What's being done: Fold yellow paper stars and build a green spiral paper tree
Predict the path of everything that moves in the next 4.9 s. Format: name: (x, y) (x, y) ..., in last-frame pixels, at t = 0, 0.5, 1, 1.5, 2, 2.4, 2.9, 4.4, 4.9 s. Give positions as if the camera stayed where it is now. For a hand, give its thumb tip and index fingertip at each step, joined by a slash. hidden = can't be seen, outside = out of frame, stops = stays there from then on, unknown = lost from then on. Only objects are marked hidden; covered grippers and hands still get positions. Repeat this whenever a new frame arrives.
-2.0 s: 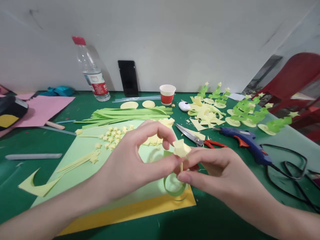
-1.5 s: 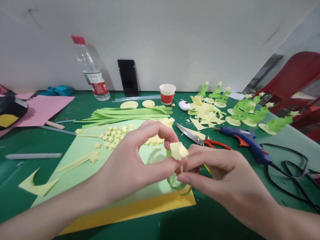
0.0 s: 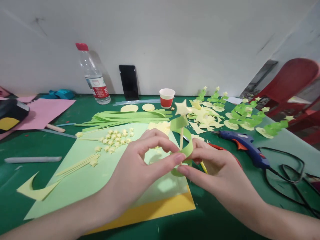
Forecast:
green spiral paper tree with yellow star: (182, 140) (187, 137) (181, 144) (182, 164) (178, 159) (178, 158) (176, 162) (175, 159) (175, 159)
blue hot glue gun: (246, 145) (246, 145) (246, 145) (246, 145) (235, 138) (232, 126) (200, 139) hidden hidden
left hand: (182, 153)/(173, 165) (183, 158)/(177, 159) (186, 162)/(180, 173) (188, 170)/(186, 177) (183, 167)/(180, 172) (182, 169)/(178, 173) (180, 168)/(175, 173) (177, 169)/(175, 168) (177, 167)/(176, 168)
right hand: (176, 164)/(180, 175) (179, 164)/(181, 177) (177, 169)/(174, 179) (247, 146)/(252, 148) (244, 145)/(246, 144) (249, 138)/(254, 141) (221, 168)/(240, 171) unknown

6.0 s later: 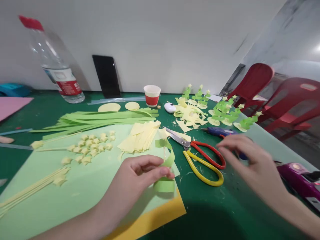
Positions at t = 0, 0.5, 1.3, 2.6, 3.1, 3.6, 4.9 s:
green spiral paper tree with yellow star: (166, 161) (182, 158) (182, 169) (178, 165) (180, 165) (178, 163) (171, 170)
left hand: (171, 166)/(168, 177) (188, 178)/(187, 189) (192, 196)/(167, 199) (181, 176)/(154, 157) (181, 180)/(158, 161) (187, 179)/(166, 144) (162, 162)/(163, 160)
right hand: (217, 145)/(218, 150) (171, 184)/(170, 196) (170, 189)/(174, 203) (169, 204)/(173, 213) (172, 201)/(171, 211) (173, 190)/(184, 212) (174, 193)/(177, 205)

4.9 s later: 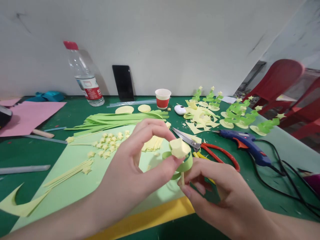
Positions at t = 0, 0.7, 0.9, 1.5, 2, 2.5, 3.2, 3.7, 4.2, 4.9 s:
green spiral paper tree with yellow star: (182, 163) (181, 162) (180, 162) (179, 161) (182, 153) (193, 137) (186, 139) (185, 139) (180, 135) (181, 143)
left hand: (175, 154)/(176, 152) (173, 153)/(172, 151) (171, 151)/(171, 150) (170, 150)/(172, 148) (181, 159)/(174, 135) (181, 158)/(188, 157) (185, 157)/(191, 160) (185, 155)/(189, 156) (183, 155)/(188, 160) (179, 152)/(179, 166)
right hand: (184, 185)/(187, 195) (187, 189)/(188, 201) (185, 187)/(185, 199) (182, 187)/(185, 196) (185, 178)/(185, 187) (183, 163)/(186, 175) (189, 157)/(190, 166) (203, 154)/(198, 171) (193, 154)/(199, 164) (188, 169)/(189, 180)

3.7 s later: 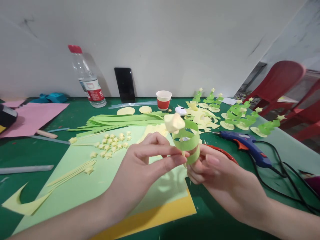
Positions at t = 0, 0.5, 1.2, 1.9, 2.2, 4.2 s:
green spiral paper tree with yellow star: (186, 140) (181, 136) (182, 143) (181, 135) (180, 142) (176, 157)
left hand: (186, 155)/(190, 156) (184, 155)/(189, 160) (180, 152)/(180, 166) (169, 143)/(178, 155) (184, 159)/(185, 167) (178, 177)/(176, 170)
right hand: (203, 154)/(199, 170) (194, 154)/(199, 165) (189, 169)/(189, 179) (181, 160)/(186, 169) (174, 174)/(185, 175) unknown

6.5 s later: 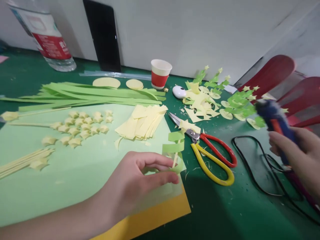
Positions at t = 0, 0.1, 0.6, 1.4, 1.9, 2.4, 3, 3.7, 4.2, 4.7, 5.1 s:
blue hot glue gun: (276, 121) (270, 127) outside stops
right hand: (262, 135)/(269, 141) (254, 132)/(274, 142) (263, 173)/(246, 184) unknown

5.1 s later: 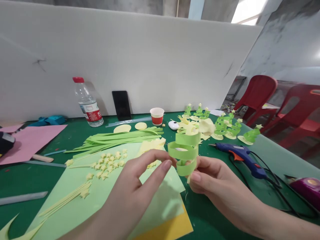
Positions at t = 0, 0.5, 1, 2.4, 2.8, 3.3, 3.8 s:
green spiral paper tree with yellow star: (187, 149) (177, 154) (169, 168) (168, 168) (165, 172) (174, 186) (178, 168)
left hand: (170, 161)/(177, 167) (156, 149)/(162, 147) (164, 156)/(159, 162) (163, 157)/(159, 163) (166, 159)/(155, 169) (178, 175)/(170, 184) (170, 163)/(165, 145)
right hand: (186, 172)/(190, 183) (176, 175)/(189, 187) (170, 194)/(176, 197) (172, 185)/(178, 191) (180, 164)/(181, 166) (174, 169)/(172, 172) (178, 167)/(180, 165)

